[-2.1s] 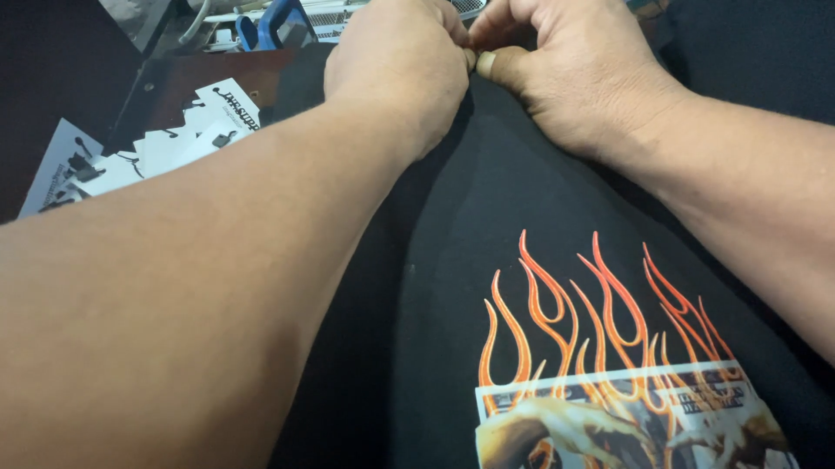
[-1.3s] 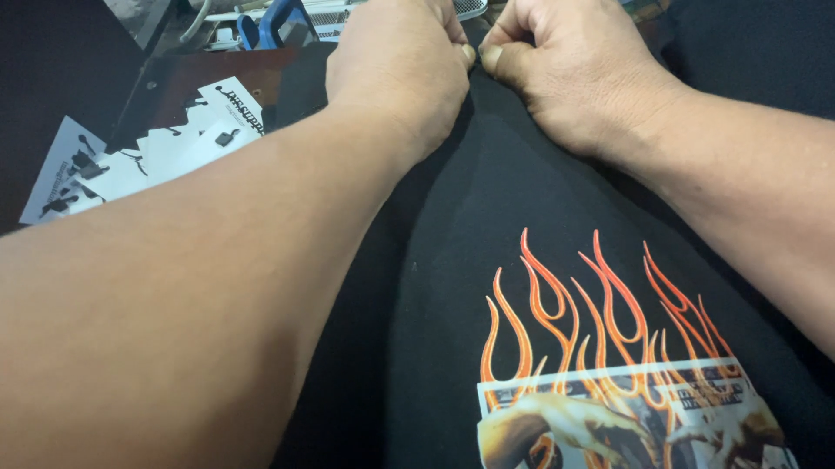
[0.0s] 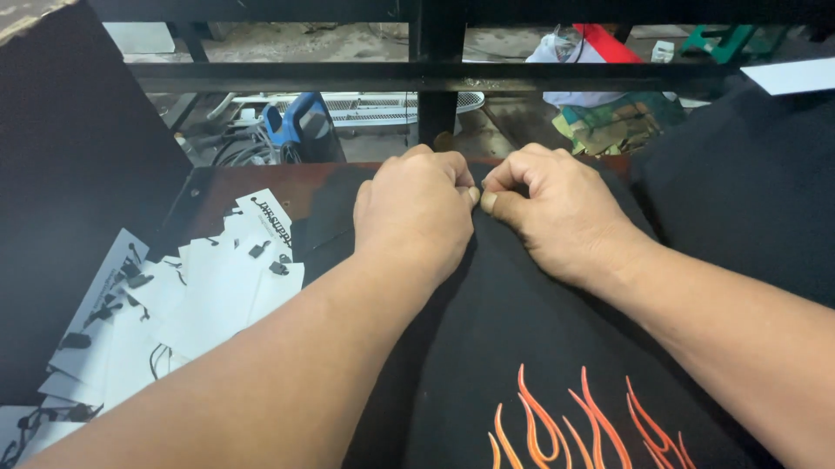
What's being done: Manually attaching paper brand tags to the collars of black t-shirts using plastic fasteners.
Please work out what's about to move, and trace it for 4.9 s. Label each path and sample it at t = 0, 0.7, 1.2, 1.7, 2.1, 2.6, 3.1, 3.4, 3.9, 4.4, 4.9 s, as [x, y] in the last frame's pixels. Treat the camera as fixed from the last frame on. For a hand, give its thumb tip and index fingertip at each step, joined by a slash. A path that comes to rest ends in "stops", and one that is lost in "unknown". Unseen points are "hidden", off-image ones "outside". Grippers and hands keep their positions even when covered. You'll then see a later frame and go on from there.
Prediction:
left hand: [462, 192]/[469, 200] [463, 191]/[464, 211] [464, 190]/[463, 206] [466, 194]/[464, 209] [460, 190]/[463, 210] [462, 190]/[462, 206] [475, 195]/[473, 209] [464, 186]/[462, 206] [459, 184]/[460, 205] [476, 193]/[473, 212] [460, 172]/[458, 201]
right hand: [491, 201]/[490, 205] [500, 207]/[489, 202] [491, 211]/[490, 213] [493, 205]/[498, 216] [498, 198]/[499, 212] [498, 208]/[498, 216] [500, 202]/[497, 218] [503, 200]/[505, 215] stops

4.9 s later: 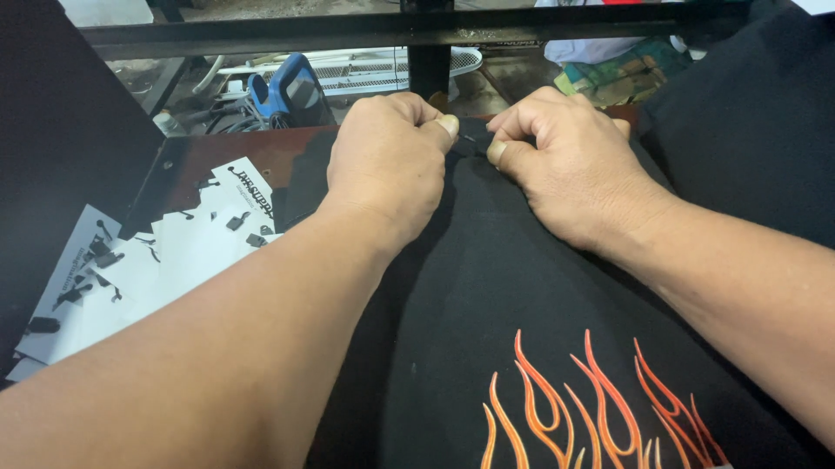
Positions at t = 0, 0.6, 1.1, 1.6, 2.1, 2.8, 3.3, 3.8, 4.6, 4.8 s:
left hand: [446, 121]/[446, 154] [462, 123]/[451, 156] [468, 139]/[461, 157] [472, 142]/[465, 149] [475, 137]/[466, 156] [471, 141]/[464, 154] [469, 142]/[459, 151] [470, 142]/[460, 149] [467, 141]/[461, 152] [456, 136]/[453, 146]
right hand: [497, 147]/[497, 163] [466, 151]/[475, 146] [480, 148]/[484, 153] [485, 155]/[486, 152] [481, 150]/[483, 149] [485, 148]/[490, 148] [489, 141]/[494, 148] [489, 150]/[489, 147] [486, 145]/[485, 142] [524, 146]/[511, 132]

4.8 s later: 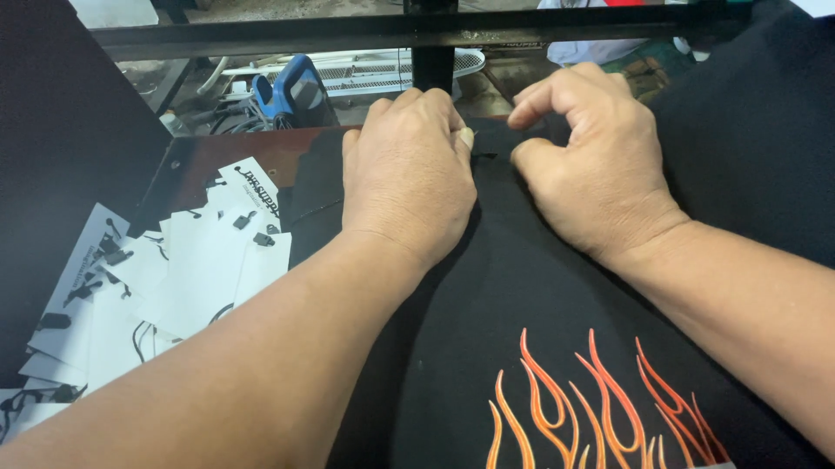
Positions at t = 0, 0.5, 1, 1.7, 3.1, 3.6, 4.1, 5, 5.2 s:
left hand: [461, 137]/[458, 146] [456, 134]/[455, 148] [456, 138]/[455, 150] [470, 148]/[467, 166] [474, 144]/[471, 160] [476, 145]/[479, 164] [477, 142]/[476, 161] [451, 129]/[448, 147] [449, 126]/[450, 144]
right hand: [528, 147]/[515, 133] [499, 171]/[493, 164] [497, 173]/[497, 176] [512, 155]/[513, 171] [497, 142]/[495, 156] [519, 110]/[507, 120] [501, 157]/[495, 156] [505, 151]/[495, 155] [505, 151]/[496, 154]

